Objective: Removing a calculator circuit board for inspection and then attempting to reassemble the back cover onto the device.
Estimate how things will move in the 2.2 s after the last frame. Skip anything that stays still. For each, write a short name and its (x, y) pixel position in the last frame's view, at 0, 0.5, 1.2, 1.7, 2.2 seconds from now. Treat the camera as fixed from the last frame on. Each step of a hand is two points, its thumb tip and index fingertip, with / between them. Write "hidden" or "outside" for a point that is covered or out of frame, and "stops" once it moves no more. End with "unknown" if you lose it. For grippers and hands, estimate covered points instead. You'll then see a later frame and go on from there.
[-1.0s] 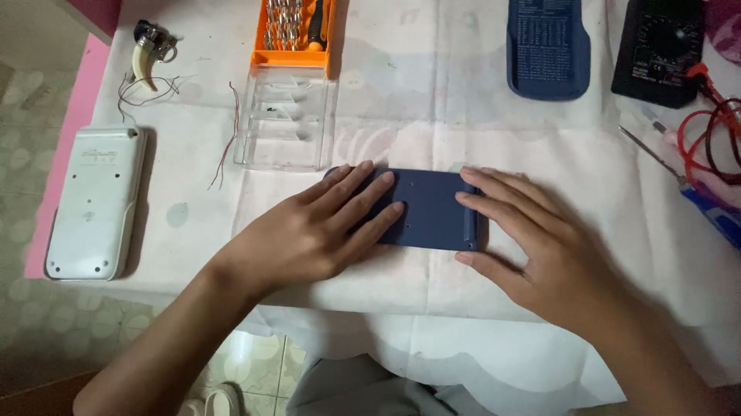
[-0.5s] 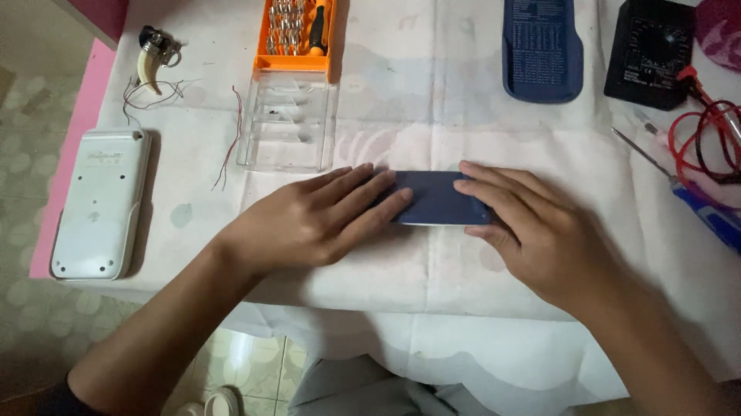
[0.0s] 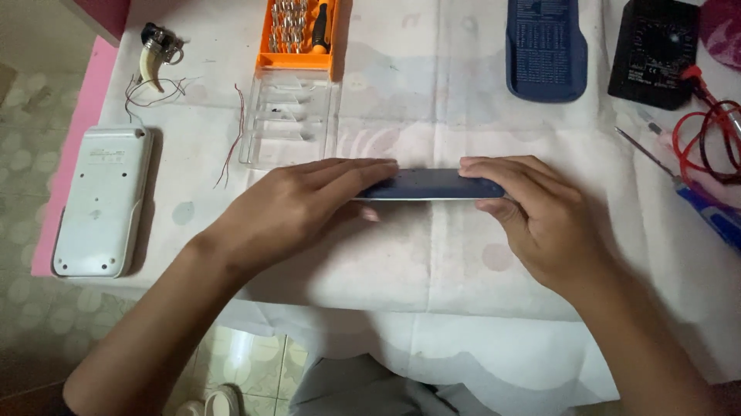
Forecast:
dark blue calculator: (419, 184) (409, 201) (412, 211) (430, 246) (440, 216)
left hand: (375, 217)/(393, 166) (291, 209)/(367, 195) (340, 237)/(372, 225) (354, 351)/(383, 314) (359, 282)/(374, 262)
right hand: (480, 194)/(465, 170) (469, 234)/(463, 186) (482, 246)/(497, 182) (503, 222)/(499, 179) (481, 159)/(479, 155)

